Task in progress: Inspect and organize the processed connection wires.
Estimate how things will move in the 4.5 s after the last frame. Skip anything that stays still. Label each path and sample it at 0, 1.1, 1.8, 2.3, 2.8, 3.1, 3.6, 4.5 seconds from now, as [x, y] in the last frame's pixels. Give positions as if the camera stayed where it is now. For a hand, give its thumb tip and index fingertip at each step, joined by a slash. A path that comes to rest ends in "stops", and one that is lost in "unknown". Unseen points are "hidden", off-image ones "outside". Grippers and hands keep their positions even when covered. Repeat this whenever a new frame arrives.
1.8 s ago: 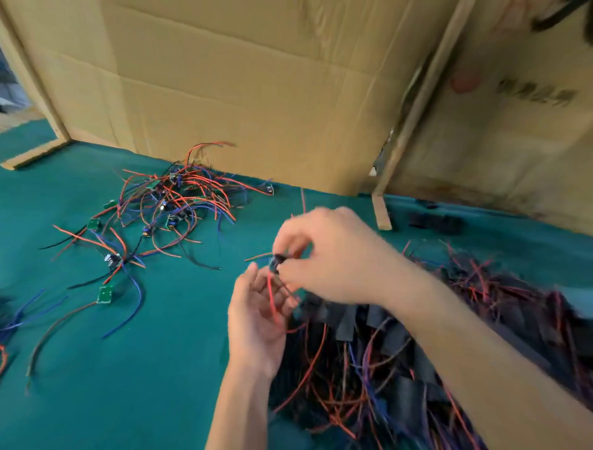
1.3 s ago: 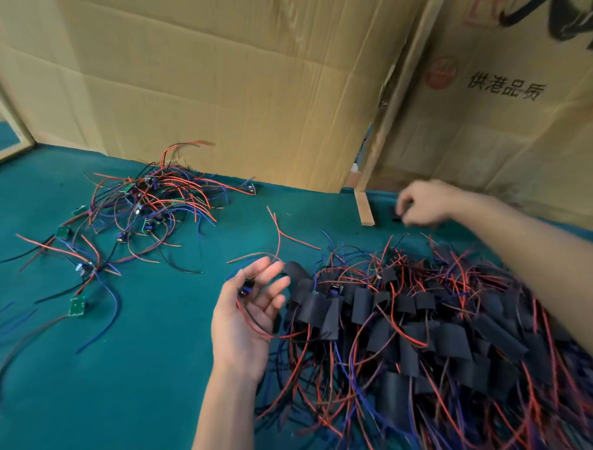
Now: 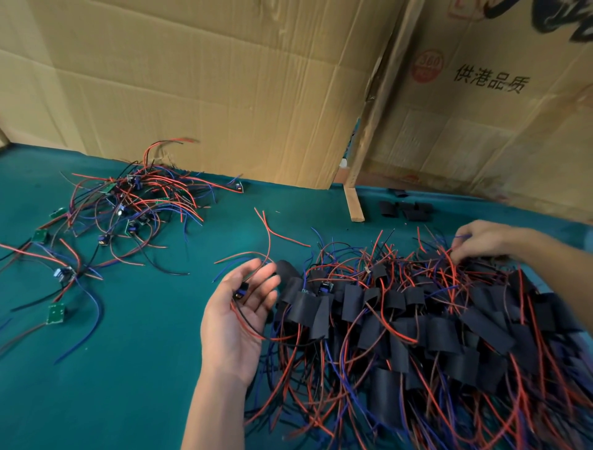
small circuit board with red and black wires: [241, 291] [257, 275] [209, 291] [212, 293] [253, 308] [262, 311] [262, 310] [276, 333]
black insulation sleeve: hidden [277, 265] [297, 256] [316, 243] [334, 231] [283, 258] [294, 248] [316, 242]
left hand: [238, 275]/[259, 264] [265, 281]/[266, 259] [205, 276]/[214, 249] [211, 275]/[218, 258] [264, 282]/[280, 271] [273, 279]/[286, 278] [279, 278]/[287, 274] [298, 311]/[311, 313]
right hand: [453, 265]/[461, 257] [258, 262]/[252, 242] [265, 258]/[265, 270] [235, 368]/[249, 383] [310, 232]/[303, 216] [284, 267]/[275, 232] [287, 251]/[279, 235] [319, 237]/[306, 224]

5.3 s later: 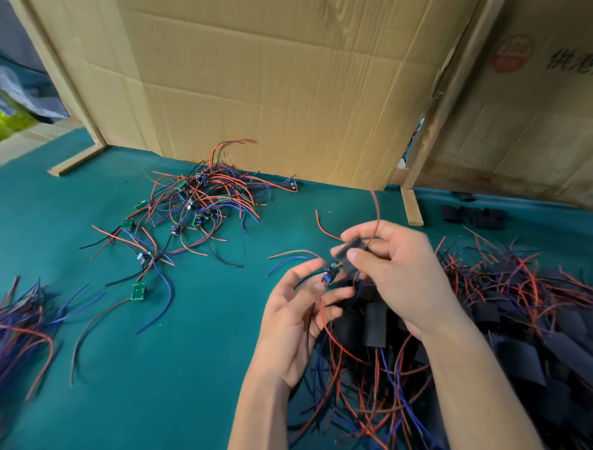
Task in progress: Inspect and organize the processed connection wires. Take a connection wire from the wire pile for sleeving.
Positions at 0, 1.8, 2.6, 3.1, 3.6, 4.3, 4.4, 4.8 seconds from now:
small circuit board with red and black wires: [330, 274] hidden hidden [365, 307] stops
black insulation sleeve: [350, 256] hidden hidden [358, 324] stops
green circuit board with red and black wires: [138, 291] [142, 283] [311, 280] [315, 300] [314, 302] [311, 305] stops
black insulation sleeve: hidden hidden hidden hidden hidden [385, 179] [361, 194] [353, 208]
right hand: [353, 256]/[342, 240] [123, 301]/[124, 281] [319, 292]/[299, 276] [402, 191]/[395, 191] [445, 220]/[443, 214] [378, 181]/[383, 151] [354, 195]/[364, 168] [362, 202]/[376, 186]

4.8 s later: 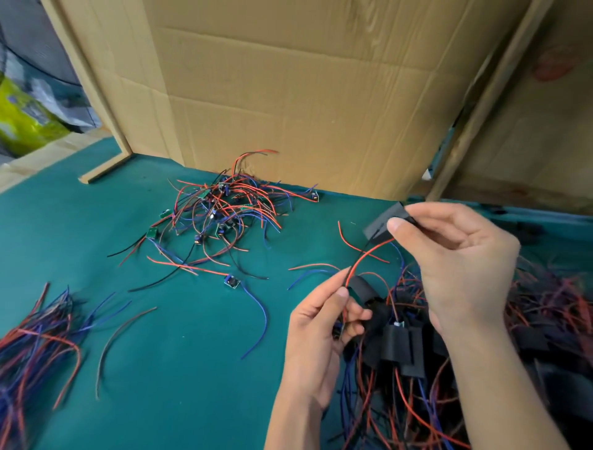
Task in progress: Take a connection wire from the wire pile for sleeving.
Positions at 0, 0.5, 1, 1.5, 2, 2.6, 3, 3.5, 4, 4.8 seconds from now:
green circuit board with red and black wires: [338, 327] [334, 328] [335, 328] [336, 327] [334, 327] [323, 322] [328, 318] [331, 314] [326, 314] [333, 279]
black insulation sleeve: [386, 224] [415, 224] [389, 219] [372, 241] [339, 302] [333, 298] [338, 297] [342, 291] [339, 297] [336, 274]
left hand: [349, 295]/[354, 273] [343, 294]/[348, 276] [346, 295]/[350, 276] [347, 295]/[351, 278] [328, 311]/[342, 274] [322, 329]/[324, 270] [329, 324]/[315, 260] [335, 328]/[305, 253] [326, 331]/[307, 254] [326, 294]/[327, 264]
right hand: [396, 217]/[413, 202] [423, 218]/[441, 215] [399, 214]/[415, 208] [377, 239]/[394, 216] [343, 300]/[343, 259] [337, 298]/[334, 276] [346, 295]/[342, 272] [349, 285]/[349, 266] [347, 296]/[347, 275] [347, 276]/[347, 256]

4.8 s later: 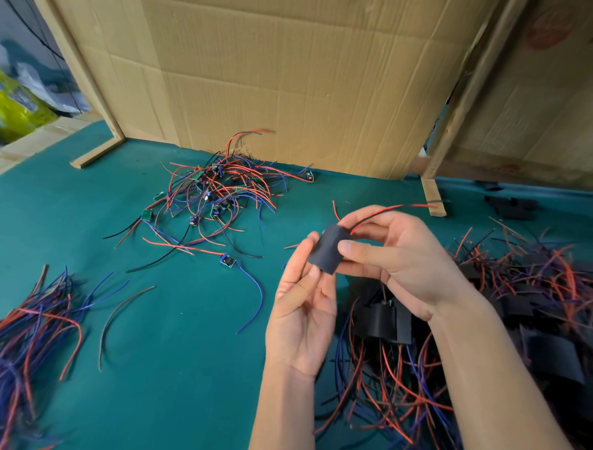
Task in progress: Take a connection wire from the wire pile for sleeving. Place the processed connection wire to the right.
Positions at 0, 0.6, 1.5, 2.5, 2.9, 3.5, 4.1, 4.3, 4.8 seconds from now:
green circuit board with red and black wires: [326, 253] [367, 280] [389, 307] [389, 307] [389, 307] [389, 307] hidden hidden hidden
black insulation sleeve: [329, 249] [367, 279] [389, 307] [389, 307] [389, 307] [389, 307] hidden hidden hidden
small circuit board with red and blue wires: [227, 261] [227, 261] [227, 261] [227, 261] [227, 261] [227, 261] [227, 261] [227, 261] [276, 245]
black sleeved piece with red wire: hidden hidden outside [505, 171] outside hidden hidden hidden hidden
left hand: [320, 268]/[320, 238] [340, 286]/[348, 271] [405, 341]/[403, 301] [368, 311]/[367, 279] [380, 324]/[375, 294] [409, 336]/[387, 283] [449, 331]/[415, 274] [353, 329]/[353, 300] [198, 328]/[206, 314]
right hand: [340, 249]/[340, 230] [494, 241]/[477, 208] outside [497, 155]/[520, 136] outside [508, 279]/[518, 285] [332, 226]/[333, 226] [246, 263]/[244, 252] [263, 238]/[271, 242]

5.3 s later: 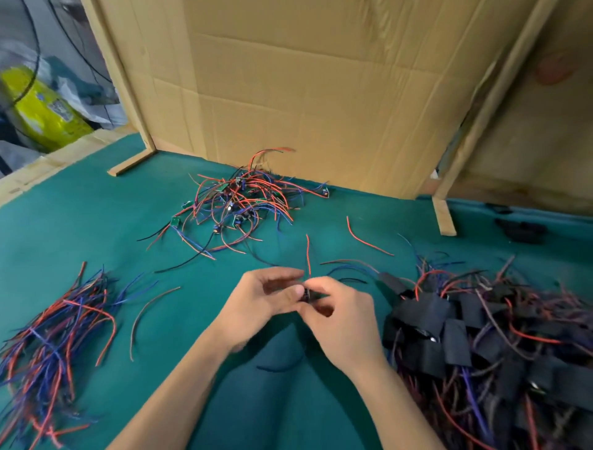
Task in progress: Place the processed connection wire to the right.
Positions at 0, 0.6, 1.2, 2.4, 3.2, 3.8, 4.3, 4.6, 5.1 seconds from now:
small circuit board with red and blue wires: [307, 294] [293, 278] [302, 268] [302, 267] [299, 261] [299, 262] [297, 268] [299, 271] [302, 274]
black insulation sleeve: hidden hidden hidden hidden [323, 237] [313, 255] [367, 247] [390, 231] [367, 233]
left hand: [300, 291]/[302, 279] [296, 274]/[305, 265] [303, 262]/[315, 261] [305, 262]/[312, 264] [299, 253]/[306, 254] [305, 251]/[302, 259] [311, 255]/[305, 266] [305, 261]/[311, 261] [310, 264]/[314, 266]
right hand: [298, 304]/[299, 291] [322, 310]/[325, 302] [498, 218]/[496, 210] [473, 209]/[488, 206] [324, 243]/[336, 240] [291, 265]/[301, 245] [348, 227]/[352, 239] [386, 218]/[379, 224] [358, 221]/[358, 225]

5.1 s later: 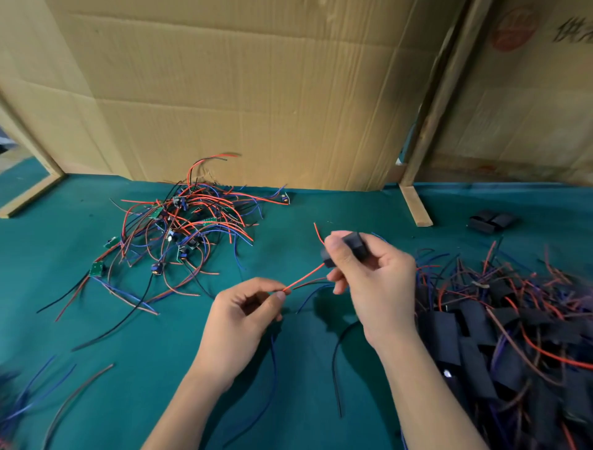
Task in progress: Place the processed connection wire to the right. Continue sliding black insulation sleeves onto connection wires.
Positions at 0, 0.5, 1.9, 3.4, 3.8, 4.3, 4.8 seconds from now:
small circuit board with red and blue wires: [274, 309] [286, 303] [288, 298] hidden hidden hidden [371, 343]
black insulation sleeve: [345, 250] [306, 275] [299, 284] hidden hidden hidden [371, 341]
small circuit board with red, blue and black wires: [183, 252] [183, 252] [183, 252] [173, 245] [277, 281] [275, 316] [277, 318]
left hand: [281, 295]/[287, 297] [295, 315]/[287, 280] [281, 302]/[274, 302] [267, 304]/[263, 314] [263, 270]/[287, 276] [278, 301]/[285, 303] [287, 294]/[291, 306]
right hand: [331, 238]/[332, 242] [291, 273]/[297, 280] [279, 275]/[288, 282] [174, 240]/[185, 229] [291, 288]/[274, 280] [347, 338]/[333, 329] [360, 316]/[374, 290]

